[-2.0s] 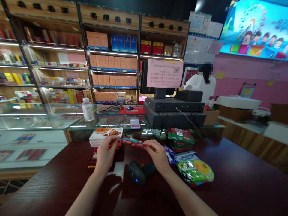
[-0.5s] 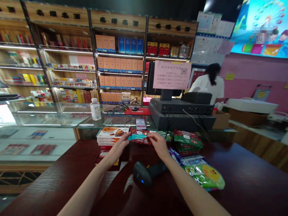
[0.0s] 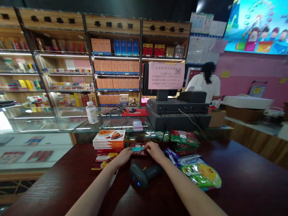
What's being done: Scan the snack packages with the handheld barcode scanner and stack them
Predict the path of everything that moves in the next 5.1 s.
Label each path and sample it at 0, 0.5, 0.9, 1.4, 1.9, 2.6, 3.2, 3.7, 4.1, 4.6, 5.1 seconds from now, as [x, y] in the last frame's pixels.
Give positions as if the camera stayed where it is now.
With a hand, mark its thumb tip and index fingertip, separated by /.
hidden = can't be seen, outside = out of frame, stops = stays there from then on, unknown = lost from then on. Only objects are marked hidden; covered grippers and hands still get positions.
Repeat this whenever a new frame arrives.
red and teal snack packet: [138, 149] [136, 148] [136, 149] [130, 149] stops
stack of white and orange boxes: [109, 139] [109, 139] [109, 139] [109, 139] [109, 139] [105, 139] [99, 139] stops
stack of maroon and yellow chocolate packs: [104, 161] [104, 161] [104, 161] [104, 161] [104, 161] [104, 161] [104, 161] [104, 161] [101, 162] [92, 161] [93, 160]
left hand: [134, 152]/[137, 151] [133, 153]/[136, 152] [134, 153]/[135, 154] [116, 146]/[117, 152] unknown
right hand: [148, 149]/[144, 150] [146, 150]/[140, 149] [147, 151]/[140, 150] [133, 141]/[129, 140] [128, 134]/[122, 141] [125, 134]/[118, 141] [118, 134]/[110, 142] [118, 136]/[115, 139] [114, 152]/[109, 152] [108, 150]/[102, 150] [126, 136]/[124, 135]

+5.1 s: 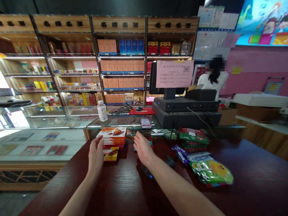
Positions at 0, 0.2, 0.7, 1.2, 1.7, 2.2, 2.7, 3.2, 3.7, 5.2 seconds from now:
red and teal snack packet: [150, 144] [150, 144] [147, 143] [138, 143] [141, 143] [136, 144] stops
red and green snack packet: [194, 134] [194, 134] [194, 134] [194, 134] [194, 134] [194, 134] [191, 135] [191, 135] [187, 134] [153, 140]
left hand: [102, 140]/[101, 136] [126, 136]/[128, 134] [144, 147]/[145, 146] [136, 151]/[139, 150] [141, 146]/[142, 142] [164, 140]/[164, 132] [180, 134]/[179, 130] [180, 135]/[178, 129] [176, 136]/[174, 128] [143, 145]/[143, 143]
right hand: [137, 132]/[134, 132] [151, 131]/[148, 130] [152, 136]/[148, 137] [146, 134]/[140, 137] [154, 134]/[151, 131] [183, 132]/[178, 129] [204, 135]/[200, 132] [204, 137]/[203, 136] [202, 134]/[202, 136] [165, 143]/[165, 140]

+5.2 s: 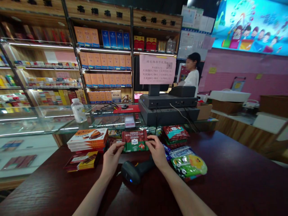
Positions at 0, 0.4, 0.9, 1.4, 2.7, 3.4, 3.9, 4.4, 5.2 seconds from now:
left hand: [123, 147]/[124, 145] [120, 147]/[124, 140] [120, 148]/[124, 144] [121, 145]/[122, 145] [126, 148]/[124, 137] [123, 147]/[122, 135] [122, 147]/[122, 136] [122, 147]/[122, 136] [123, 147]/[120, 135]
right hand: [147, 143]/[147, 139] [150, 145]/[145, 139] [152, 144]/[148, 141] [148, 143]/[148, 145] [148, 144]/[148, 136] [145, 149]/[141, 137] [146, 149]/[141, 137] [145, 149]/[141, 137] [147, 152]/[141, 136]

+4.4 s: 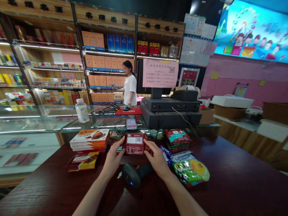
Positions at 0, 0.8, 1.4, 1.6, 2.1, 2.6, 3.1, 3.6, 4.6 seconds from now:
red and green snack packet: [135, 144] [134, 142] [134, 141] [135, 142] [136, 142] [135, 142] [132, 145] [133, 143] [128, 143]
left hand: [124, 148]/[124, 137] [125, 147]/[122, 135] [125, 146]/[120, 133] [126, 147]/[120, 134] [126, 151]/[125, 137] [121, 148]/[122, 138] [128, 146]/[124, 139] [128, 152]/[121, 132] [120, 152]/[120, 134]

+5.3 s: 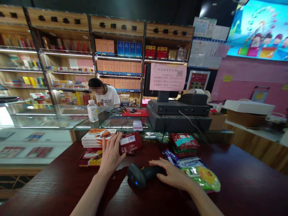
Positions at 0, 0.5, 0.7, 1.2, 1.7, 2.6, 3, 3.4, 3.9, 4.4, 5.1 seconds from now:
red and green snack packet: [129, 142] [129, 142] [128, 143] [127, 142] [127, 141] [128, 142] [134, 144] [142, 149] [146, 145] [146, 147] [141, 148]
black handheld barcode scanner: [141, 175] [139, 175] [140, 170] [147, 157] [147, 157] [143, 178] stops
left hand: [122, 149]/[122, 133] [122, 150]/[123, 134] [121, 150]/[122, 134] [120, 149]/[120, 133] [121, 149]/[121, 134] [121, 149]/[121, 133] [126, 150]/[128, 135] [131, 153]/[137, 139] [134, 151]/[131, 136] [131, 144]/[136, 141] [135, 149]/[131, 141]
right hand: [160, 174]/[149, 161] [152, 178]/[140, 164] [150, 175]/[142, 160] [153, 165]/[149, 153] [152, 166]/[150, 155] [153, 184]/[144, 169] [156, 159]/[152, 149] [150, 153]/[148, 147] [153, 150]/[152, 150] [159, 151]/[154, 145] [154, 154]/[150, 142]

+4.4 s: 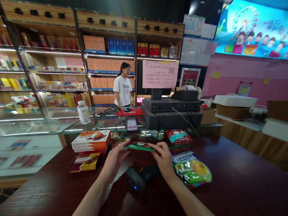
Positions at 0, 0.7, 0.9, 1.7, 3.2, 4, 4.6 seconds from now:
red and green snack packet: [140, 146] [135, 149] [131, 150] [123, 147] [119, 147] stops
left hand: [124, 145]/[129, 141] [128, 150]/[124, 142] [124, 150]/[121, 144] [118, 157]/[121, 143] [114, 160]/[119, 151] [121, 155]/[124, 148] [149, 146]/[152, 139]
right hand: [153, 149]/[148, 144] [149, 153]/[144, 141] [144, 156]/[140, 143] [131, 153]/[124, 145] [131, 154]/[125, 146] [149, 148]/[143, 141] [175, 137]/[168, 131]

